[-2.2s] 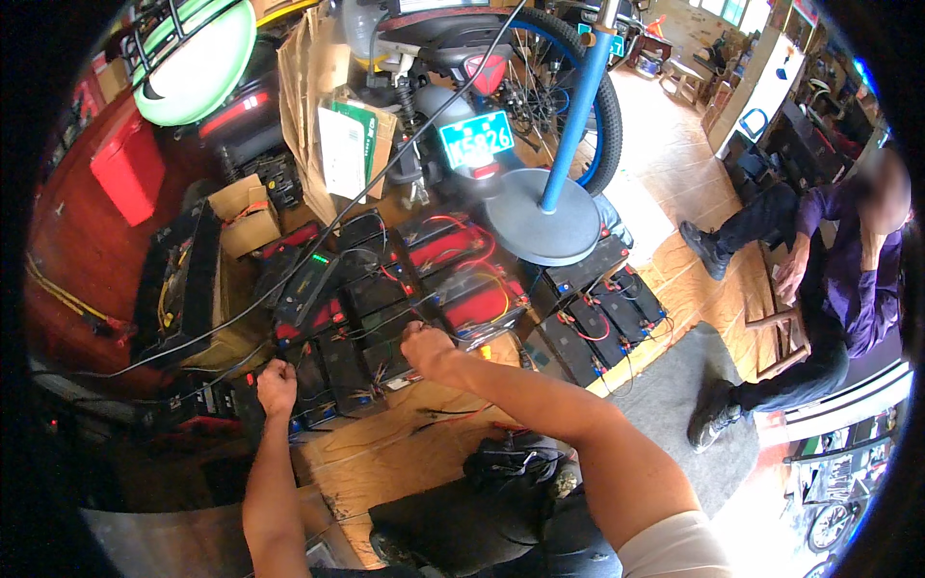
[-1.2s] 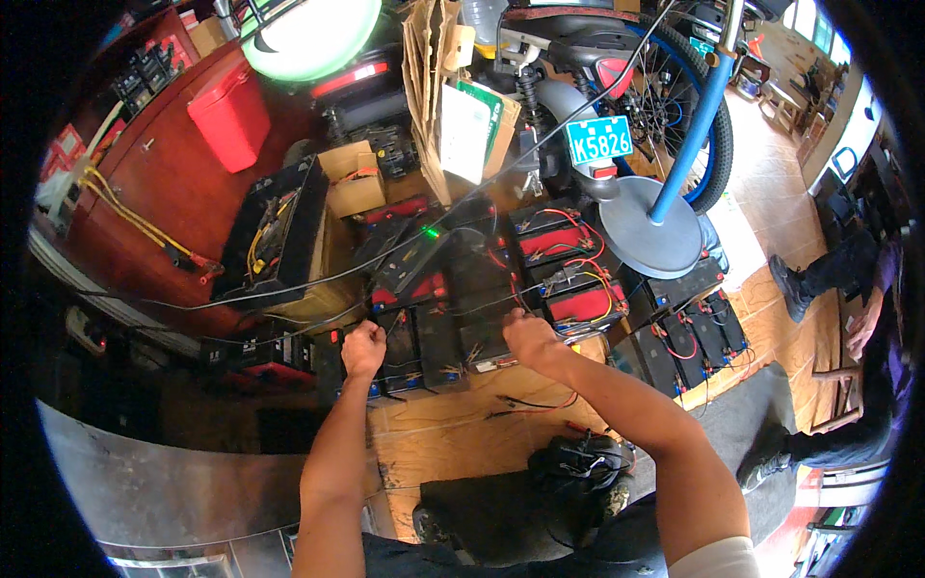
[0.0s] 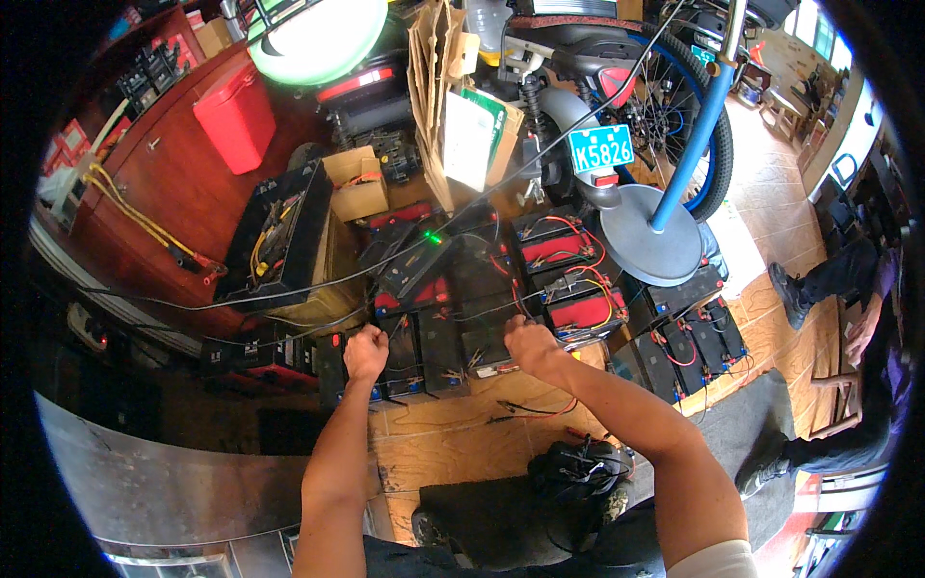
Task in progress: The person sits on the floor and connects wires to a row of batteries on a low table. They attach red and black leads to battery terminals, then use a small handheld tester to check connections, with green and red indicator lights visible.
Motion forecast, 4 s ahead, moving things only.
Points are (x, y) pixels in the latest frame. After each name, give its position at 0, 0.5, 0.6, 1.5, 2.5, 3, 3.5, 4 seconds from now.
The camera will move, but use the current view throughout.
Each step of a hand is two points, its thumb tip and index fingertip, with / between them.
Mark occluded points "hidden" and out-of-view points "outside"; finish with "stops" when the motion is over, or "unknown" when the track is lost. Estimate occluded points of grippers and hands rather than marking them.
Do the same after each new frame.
short black jumper wire: hidden hidden hidden (716, 329) (714, 326) (712, 326) (696, 313) (706, 327)
left hand: (382, 334)/(378, 335) (383, 336)/(379, 337) (383, 336)/(379, 338) (381, 328)/(376, 331) (436, 315)/(430, 315) (517, 335)/(516, 330) (638, 352)/(646, 347) (652, 346)/(650, 344)
right hand: (515, 344)/(515, 333) (517, 349)/(515, 337) (516, 347)/(514, 335) (513, 352)/(508, 342) (732, 338)/(731, 335) (727, 338)/(725, 337) (697, 327)/(699, 324) (715, 311)/(719, 307)

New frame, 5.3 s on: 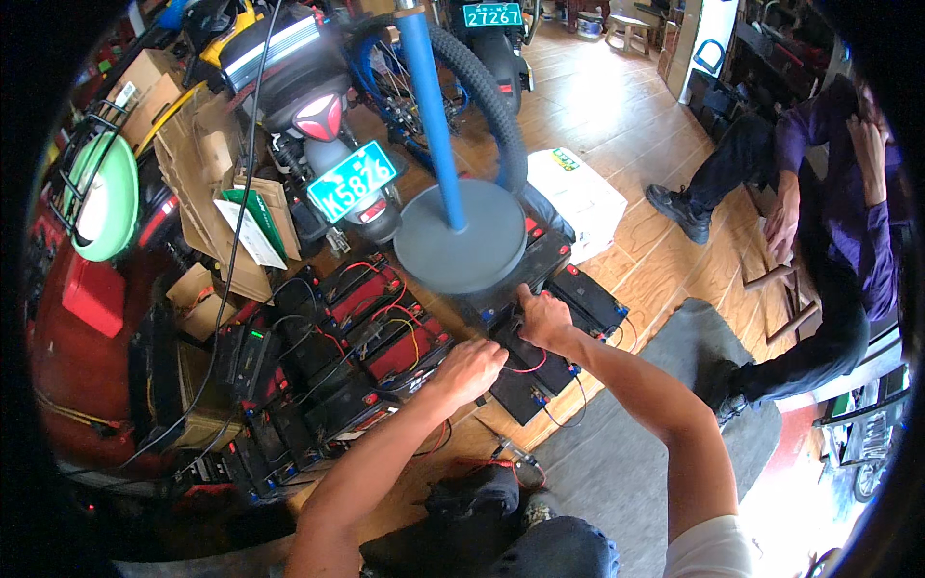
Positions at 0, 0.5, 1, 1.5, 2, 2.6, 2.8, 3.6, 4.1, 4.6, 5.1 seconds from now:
clear circuit tester with red coiled lead: (517, 452) (517, 452) (513, 448) (528, 446) (565, 417) (662, 402) (644, 396) (553, 376) stops
short red jumper wire: (530, 368) (512, 398) (453, 396) stops
short black jumper wire: (517, 318) (484, 355) hidden hidden hidden hidden hidden hidden hidden hidden hidden
left hand: (495, 365)/(498, 355) (476, 403)/(478, 387) (379, 474)/(381, 462) (496, 457)/(496, 443) (531, 440)/(541, 433) (527, 409)/(530, 390) (526, 412)/(531, 391) (535, 417)/(534, 399) stops
right hand: (529, 321)/(527, 298) (501, 358)/(492, 328) (512, 460)/(516, 440) (527, 459)/(536, 443) (575, 448)/(571, 441) (623, 441)/(657, 405) (646, 411)/(640, 367) (539, 380)/(542, 368) stops

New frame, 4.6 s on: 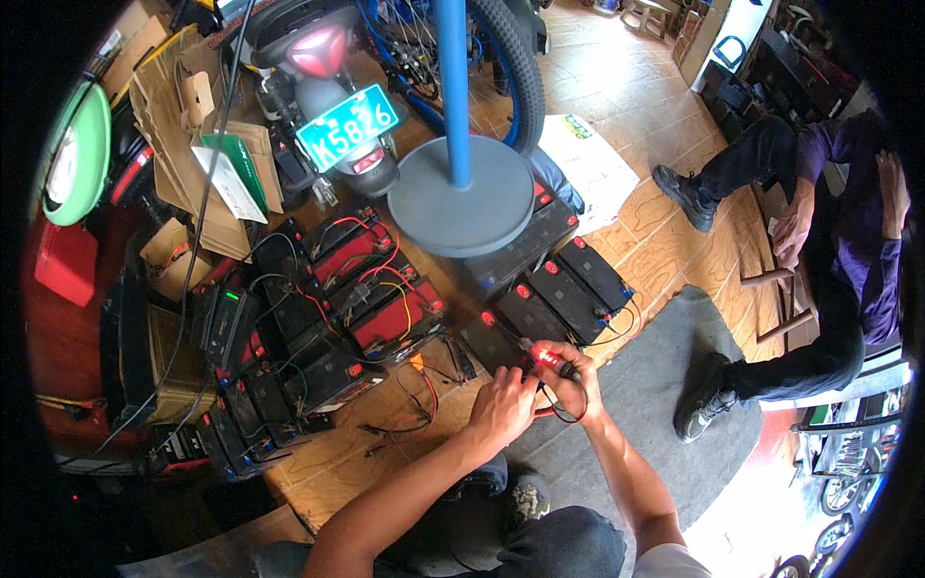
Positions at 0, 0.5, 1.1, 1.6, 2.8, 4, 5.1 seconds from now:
clear circuit tester with red coiled lead: (551, 358) (548, 360) (554, 359) (554, 352) (565, 341) (560, 322) (636, 278)
right hand: (538, 370)/(537, 349) (536, 364)/(541, 345) (546, 359)/(551, 335) (546, 358)/(557, 335) (557, 347)/(569, 328) (547, 329)/(563, 312) (630, 284)/(637, 272)

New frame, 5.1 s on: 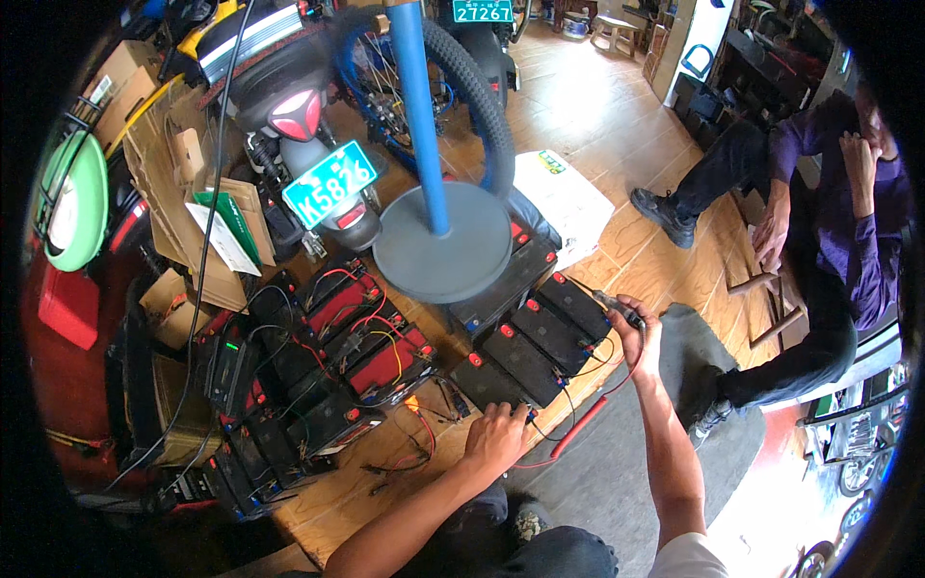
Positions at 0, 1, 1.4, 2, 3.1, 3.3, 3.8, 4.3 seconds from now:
clear circuit tester with red coiled lead: (616, 306) (609, 313) (608, 313) (609, 313) (573, 447) (570, 454) (565, 461) (522, 469)
left hand: (527, 427)/(520, 413) (521, 426)/(521, 409) (521, 426)/(520, 411) (527, 427)/(518, 412) (537, 460)/(553, 444) (528, 473)/(531, 455) (313, 414)/(314, 409) (237, 443)/(237, 441)
right hand: (610, 312)/(617, 300) (597, 317)/(602, 305) (597, 316)/(602, 305) (597, 316)/(602, 306) (567, 467)/(578, 442) (564, 479)/(574, 456) (593, 483)/(565, 477) (543, 472)/(531, 459)

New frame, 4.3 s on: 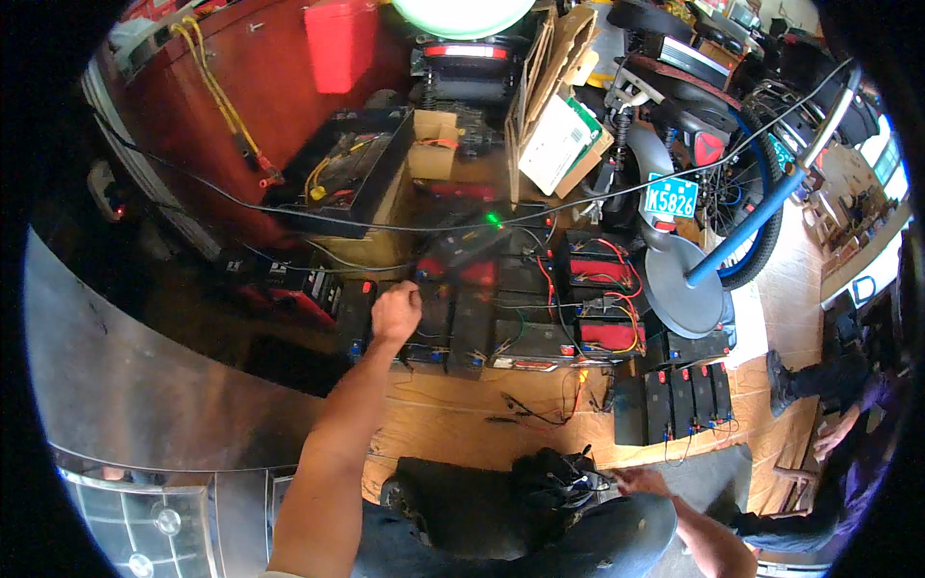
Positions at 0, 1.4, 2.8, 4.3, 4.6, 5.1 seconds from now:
short red jumper wire: (596, 400) (596, 400) (588, 403) (707, 434) stops
left hand: (414, 292)/(413, 290) (441, 301)/(439, 297) (504, 327)/(504, 323) (681, 435)/(683, 432) (695, 436)/(702, 427) (689, 435)/(697, 426)
right hand: (618, 490)/(615, 475) (634, 353)/(640, 360) (583, 413)/(581, 409) (707, 424)/(710, 424) (710, 423)/(711, 424) (703, 431)/(714, 422)

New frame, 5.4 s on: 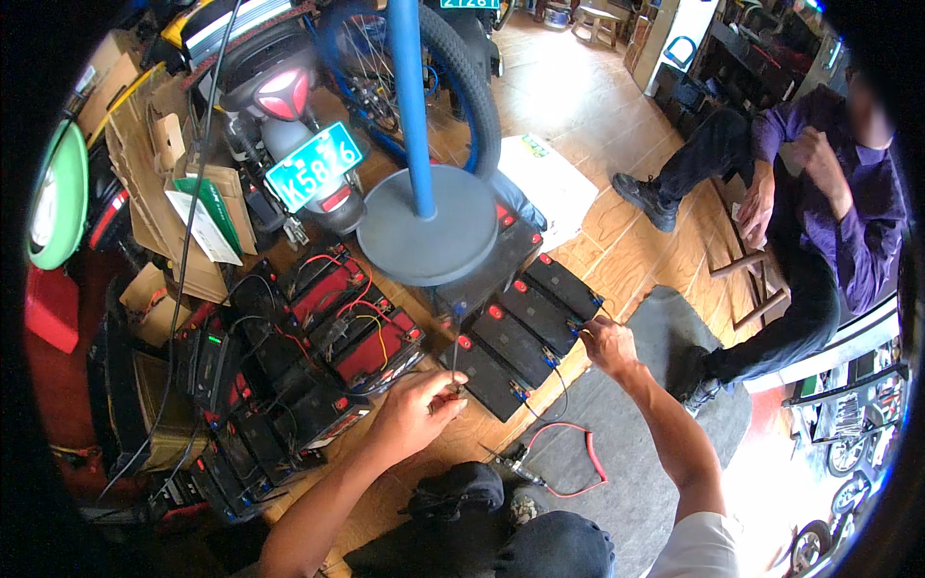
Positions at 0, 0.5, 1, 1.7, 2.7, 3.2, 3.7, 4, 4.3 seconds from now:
short red jumper wire: (581, 331) (542, 294) (533, 285) (560, 313) stops
short black jumper wire: (457, 351) (431, 353) (432, 360) (416, 339) (444, 402) (483, 380) (507, 361) (537, 356) (542, 368)
left hand: (461, 402)/(460, 382) (430, 406)/(430, 385) (424, 402)/(427, 385) (404, 389)/(399, 379) (447, 389)/(451, 383) (444, 323)/(449, 327) (501, 311)/(508, 319) (539, 345)/(541, 352) (544, 357)/(547, 363)
right hand: (582, 334)/(587, 329) (538, 297)/(544, 294) (532, 294)/(541, 292) (528, 389)/(530, 390) (454, 415)/(441, 388) (521, 399)/(521, 386) (580, 344)/(579, 333) stops

